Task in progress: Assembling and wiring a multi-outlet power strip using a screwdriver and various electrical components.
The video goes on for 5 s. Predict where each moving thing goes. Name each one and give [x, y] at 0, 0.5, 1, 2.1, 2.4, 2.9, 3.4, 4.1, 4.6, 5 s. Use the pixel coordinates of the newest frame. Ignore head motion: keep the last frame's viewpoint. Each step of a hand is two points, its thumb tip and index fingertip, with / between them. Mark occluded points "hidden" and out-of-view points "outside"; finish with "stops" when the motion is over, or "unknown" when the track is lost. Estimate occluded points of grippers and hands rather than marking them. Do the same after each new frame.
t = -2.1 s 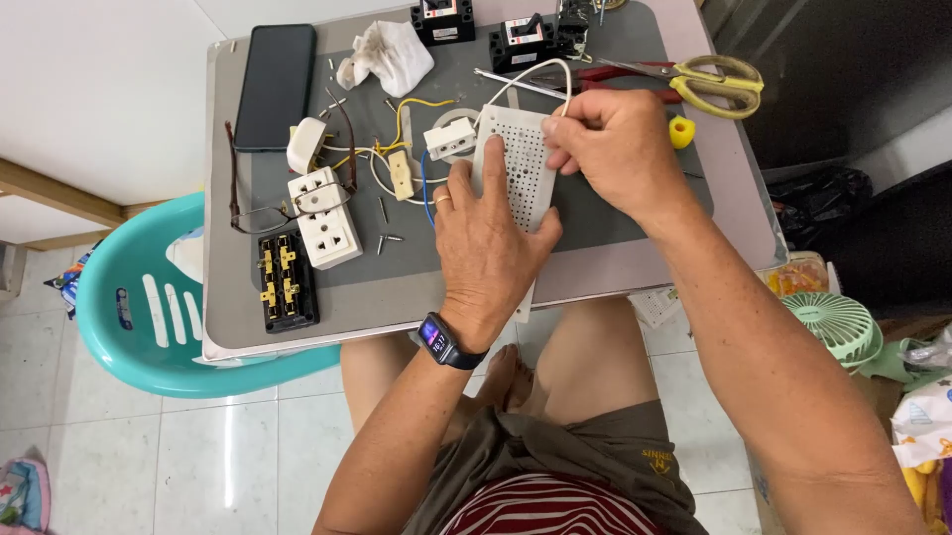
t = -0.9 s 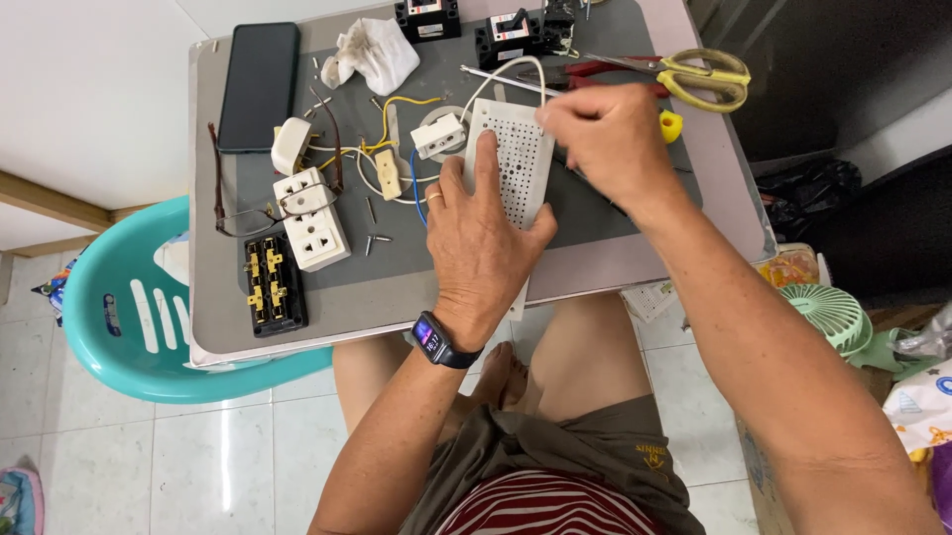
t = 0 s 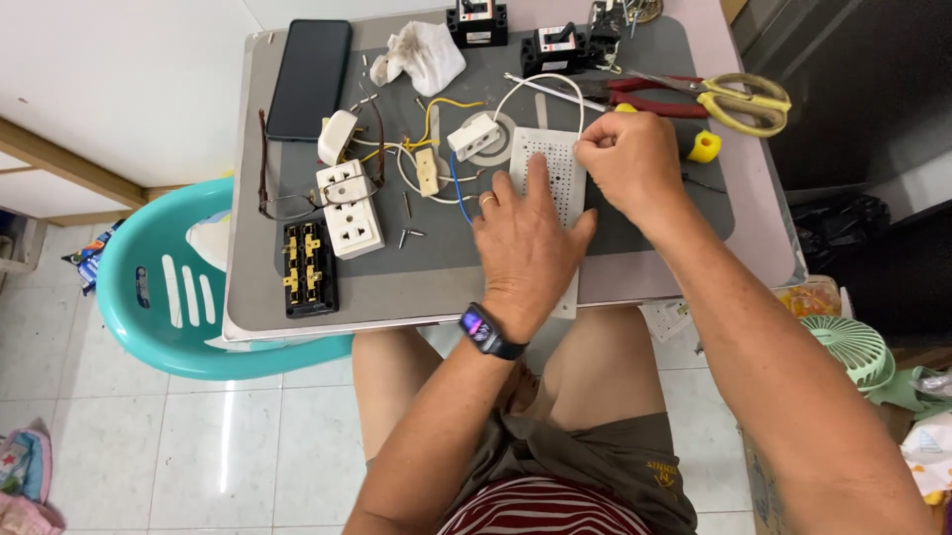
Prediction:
white perforated mounting board: [556, 205] [557, 219] [556, 219] [586, 210] [589, 224] [589, 224] [589, 224] [597, 220] [609, 232] [619, 208]
white fuse holder with blue and white wires: [473, 137] [479, 132] [465, 132] [571, 46] [611, 70] [649, 91] [654, 130] [621, 206] [608, 198] [635, 172]
left hand: [584, 220]/[536, 158] [451, 136]/[452, 142] [454, 128]/[464, 122] [561, 64]/[570, 40] [594, 86]/[613, 60] [542, 157]/[534, 118] [522, 117]/[505, 134] [524, 143]/[533, 138] [505, 144]/[516, 140] [523, 128]/[533, 114]
right hand: [589, 144]/[581, 140] [583, 136]/[585, 146] [583, 143]/[593, 163] [518, 280]/[557, 218] [506, 183]/[519, 152] [554, 117]/[546, 125] [583, 170]/[581, 139] [588, 299]/[595, 298] [570, 274]/[565, 255] [599, 255]/[581, 241]

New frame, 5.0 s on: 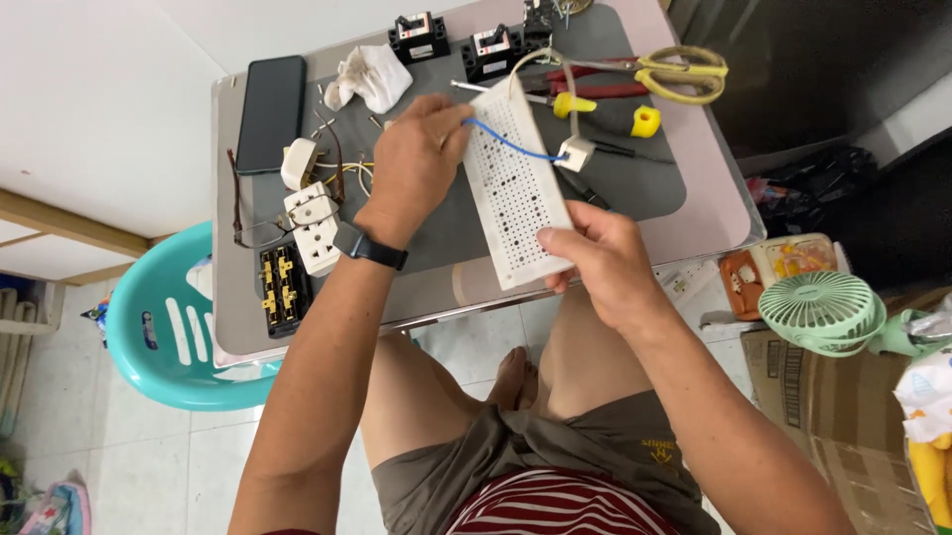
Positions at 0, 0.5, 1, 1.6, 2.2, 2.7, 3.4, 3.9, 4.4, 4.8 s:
white perforated mounting board: [516, 184] [455, 175] [508, 178] [544, 181] [501, 314] [487, 402] [501, 440] [521, 352] [538, 242] [535, 253]
white fuse holder with blue and white wires: [574, 153] [528, 109] [436, 20] [474, 81] [454, 152] [438, 281] [470, 387] [484, 269] [501, 171] [518, 213]
left hand: [463, 128]/[471, 113] [552, 132]/[561, 139] [451, 49]/outside [489, 104]/[486, 70] [458, 161]/[461, 143] [445, 299]/[453, 262] [492, 412]/[485, 371] [477, 294]/[451, 271] [504, 192]/[500, 161] [504, 227]/[505, 204]
right hand: [542, 235]/[527, 226] [533, 262]/[535, 280] [565, 252]/[547, 215] [594, 263]/[577, 214] [585, 208]/[584, 177] [526, 363]/[478, 334] [597, 346]/[596, 336] [575, 414]/[567, 325] [541, 251]/[550, 217] [559, 289]/[582, 253]

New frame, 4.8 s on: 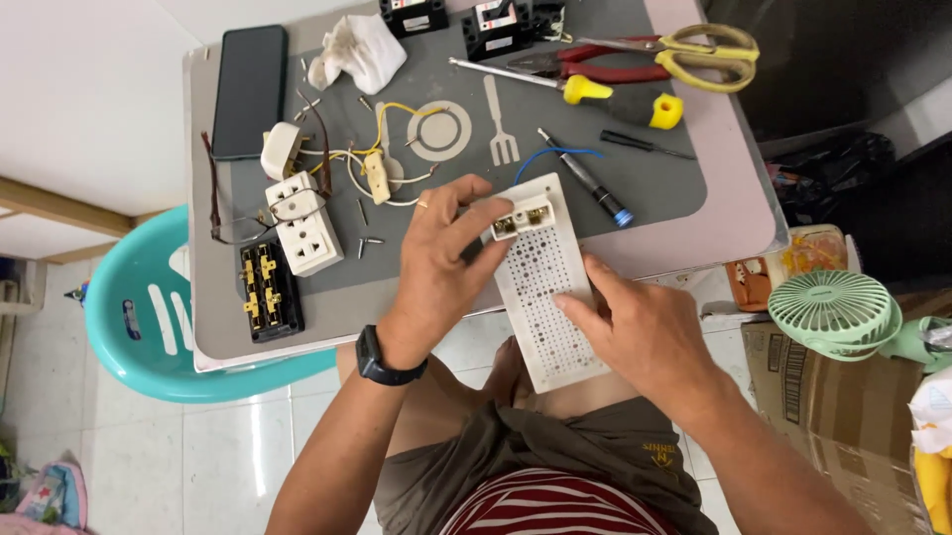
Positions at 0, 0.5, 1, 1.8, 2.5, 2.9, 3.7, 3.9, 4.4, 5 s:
white perforated mounting board: [544, 284] [534, 288] [537, 297] [537, 292] [526, 274] [528, 277] [520, 275] stops
white fuse holder with blue and white wires: [522, 220] [515, 229] [516, 218] [510, 203] [496, 189] stops
precision screwdriver with blue cap: [586, 177] [586, 177] [586, 177] [586, 177] [597, 175] [559, 109] [459, 119] [460, 118] [570, 128] [637, 146]
left hand: [507, 234]/[508, 210] [502, 238]/[504, 216] [509, 234]/[503, 206] [502, 219]/[500, 195] [490, 208]/[485, 181] [490, 210]/[485, 184] [485, 211]/[479, 186] [486, 211]/[478, 187] [493, 214]/[485, 182] [494, 209]/[491, 182]
right hand: [565, 301]/[590, 262] [553, 306]/[577, 263] [548, 307]/[571, 263] [471, 312]/[484, 336] [627, 201]/[630, 188] [596, 114]/[584, 105] [483, 108]/[480, 105] [483, 107]/[482, 103] [593, 117]/[588, 97] [663, 152]/[665, 119]

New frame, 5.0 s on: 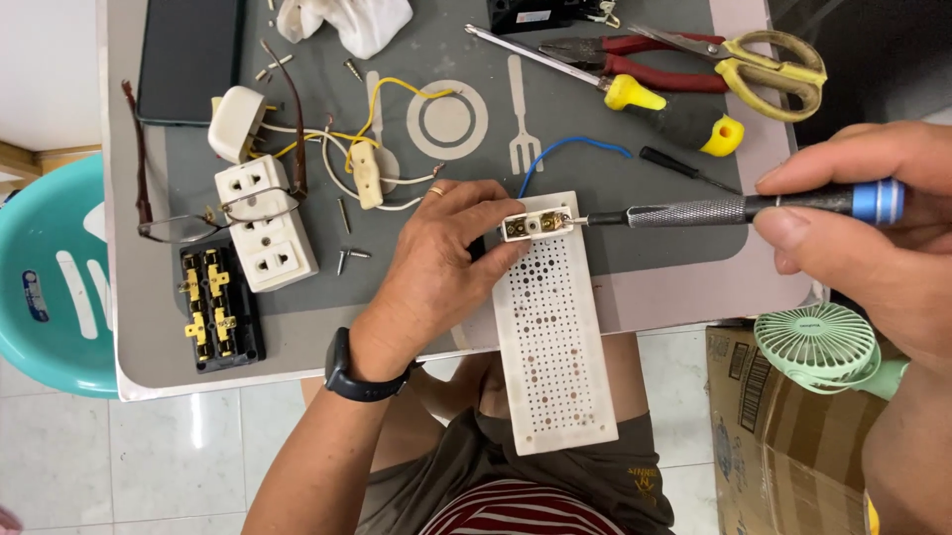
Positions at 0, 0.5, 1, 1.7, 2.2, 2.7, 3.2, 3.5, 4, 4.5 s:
precision screwdriver with blue cap: [736, 210] [680, 205] [650, 209] [642, 223] [632, 213] [623, 223] [629, 236] [622, 233] [614, 236] [614, 217]
right hand: [764, 219]/[775, 179] [689, 200]/[691, 180] [657, 203]/[667, 185] [646, 223]/[652, 213] [637, 201]/[644, 218] [622, 221]/[622, 216] [632, 240]/[630, 228] [622, 237]/[624, 219] [617, 245]/[612, 225] [617, 221]/[621, 208]

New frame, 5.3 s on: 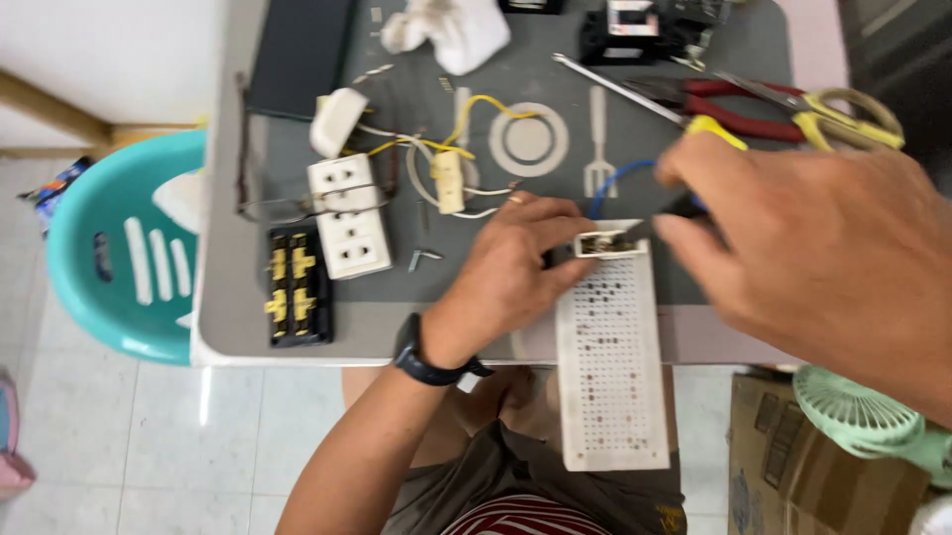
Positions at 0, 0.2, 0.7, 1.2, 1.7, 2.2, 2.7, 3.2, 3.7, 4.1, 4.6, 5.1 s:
white fuse holder with blue and white wires: [610, 244] [608, 243] [608, 245] [611, 243] [615, 246] [615, 247] [612, 245] [596, 246] [601, 243] [610, 244] [610, 245] [626, 255]
precision screwdriver with blue cap: [669, 213] [680, 221] [665, 219] [675, 218] [697, 195] [670, 217] [668, 216] [666, 215] [664, 213] [677, 209] hidden hidden
left hand: [596, 260]/[597, 230] [591, 262]/[598, 228] [590, 258]/[600, 234] [593, 261]/[598, 225] [599, 264]/[604, 219] [606, 259]/[611, 222] [598, 259]/[613, 222] [602, 256]/[601, 225] [599, 257]/[603, 223] [597, 260]/[611, 226] [605, 261]/[615, 227] [610, 252]/[620, 241]
right hand: [675, 212]/[691, 185] [661, 223]/[746, 216] [668, 232]/[683, 178] [666, 213]/[713, 172] [657, 210]/[745, 189] [666, 234]/[647, 183] [634, 206]/[722, 225] [618, 209]/[639, 187] [619, 216]/[650, 183] [634, 225]/[712, 193] [658, 236]/[703, 209] [652, 230]/[685, 200]

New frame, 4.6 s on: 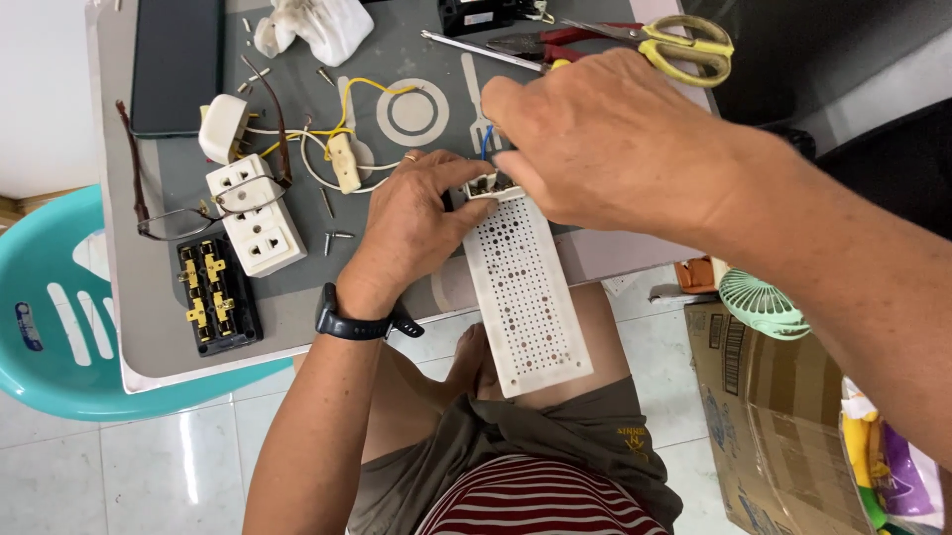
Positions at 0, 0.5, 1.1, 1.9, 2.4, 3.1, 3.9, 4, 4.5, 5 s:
white perforated mounting board: [522, 285] [526, 283] [522, 284] [526, 284] [526, 281] [524, 296] [507, 210] [503, 201] [479, 186] [479, 186]
white fuse holder with blue and white wires: [492, 187] [499, 188] [498, 188] [497, 186] [498, 190] [502, 222] [501, 98] [502, 97] [443, 94] [443, 94]
precision screwdriver with blue cap: hidden hidden [498, 141] [504, 131] [510, 147] [626, 184] [634, 179] [626, 179] [588, 164] [564, 178]
left hand: [492, 203]/[495, 171] [482, 187]/[495, 179] [483, 189]/[492, 181] [491, 200]/[490, 169] [490, 204]/[489, 172] [496, 238]/[495, 206] [492, 117]/[492, 71] [490, 107]/[484, 66] unknown
right hand: [510, 160]/[538, 127] [507, 157]/[528, 125] [505, 149]/[536, 124] [506, 145]/[523, 120] [502, 143]/[559, 142] [666, 203]/[655, 184] [639, 215]/[628, 198] [634, 211]/[623, 195] [617, 224]/[591, 205] [594, 215]/[570, 200]

